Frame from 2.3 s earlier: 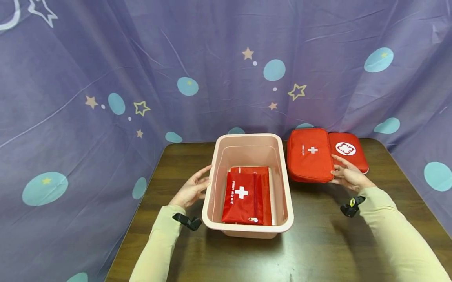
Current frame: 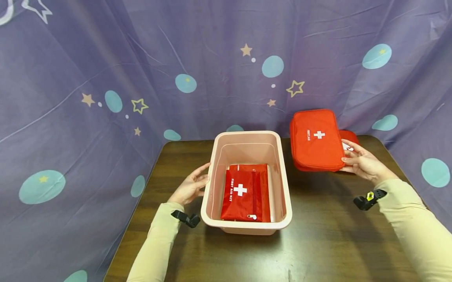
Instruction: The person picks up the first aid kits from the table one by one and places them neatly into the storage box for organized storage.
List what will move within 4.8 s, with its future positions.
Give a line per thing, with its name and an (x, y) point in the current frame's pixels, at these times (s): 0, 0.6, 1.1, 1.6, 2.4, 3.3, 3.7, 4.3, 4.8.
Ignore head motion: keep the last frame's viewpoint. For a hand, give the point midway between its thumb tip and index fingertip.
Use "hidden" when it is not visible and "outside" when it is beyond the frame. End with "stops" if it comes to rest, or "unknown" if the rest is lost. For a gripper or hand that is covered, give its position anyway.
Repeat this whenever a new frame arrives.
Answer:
red soft first aid pouch with white cross: (317, 139) (316, 139) (315, 137) (309, 133) (301, 135) (291, 140) (287, 141) (280, 143) (271, 152)
right hand: (336, 149) (336, 148) (334, 147) (329, 143) (322, 145) (315, 147) (310, 148) (302, 149) (292, 154)

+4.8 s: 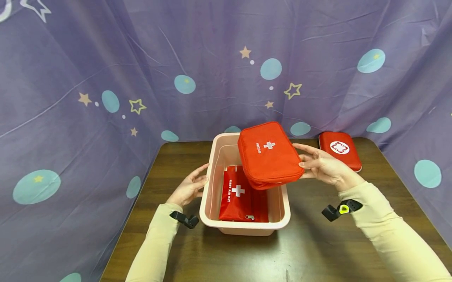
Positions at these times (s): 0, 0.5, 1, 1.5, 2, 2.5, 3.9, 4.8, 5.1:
red soft first aid pouch with white cross: (270, 154) (258, 161) (244, 165) (236, 170) (233, 173) (233, 177) (236, 189) (244, 193) (247, 192)
right hand: (290, 156) (276, 158) (261, 159) (250, 163) (244, 162) (241, 165) (243, 177) (248, 176) (244, 175)

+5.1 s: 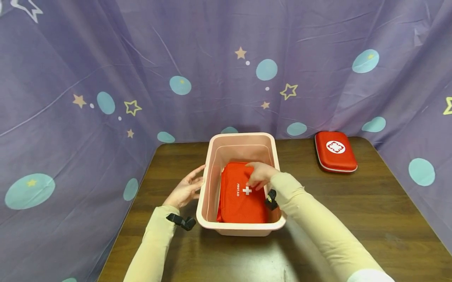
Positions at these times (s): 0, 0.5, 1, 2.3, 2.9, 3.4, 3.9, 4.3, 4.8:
right hand: (241, 175) (236, 170) (238, 164) (249, 164) (267, 163) (280, 166) (289, 170) (298, 170) (311, 171)

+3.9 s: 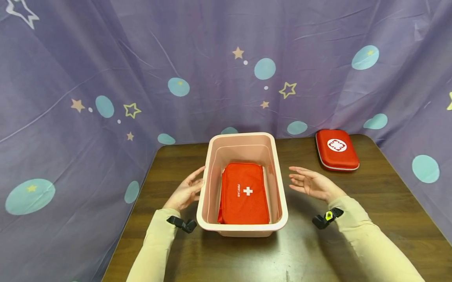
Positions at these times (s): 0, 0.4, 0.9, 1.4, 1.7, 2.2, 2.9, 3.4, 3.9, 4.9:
right hand: (289, 169) (298, 170) (311, 170) (322, 167) (333, 166) (345, 163) (344, 161) (343, 160) (340, 156) (339, 154)

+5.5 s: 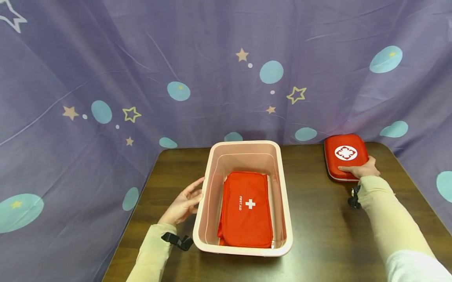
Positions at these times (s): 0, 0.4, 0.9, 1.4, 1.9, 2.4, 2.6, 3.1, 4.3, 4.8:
red hard first aid case with round emblem: (347, 157) (346, 156) (345, 155) (344, 157) (344, 159) (343, 161) (342, 162) (341, 161) (343, 164) (341, 166)

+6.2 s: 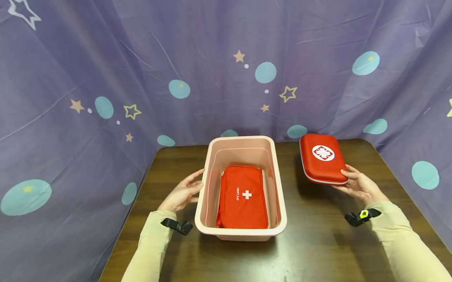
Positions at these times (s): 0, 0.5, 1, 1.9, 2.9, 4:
red hard first aid case with round emblem: (323, 158) (322, 154) (322, 148) (312, 134) (282, 138) (242, 158)
right hand: (337, 167) (337, 163) (336, 156) (327, 141) (297, 142) (253, 154)

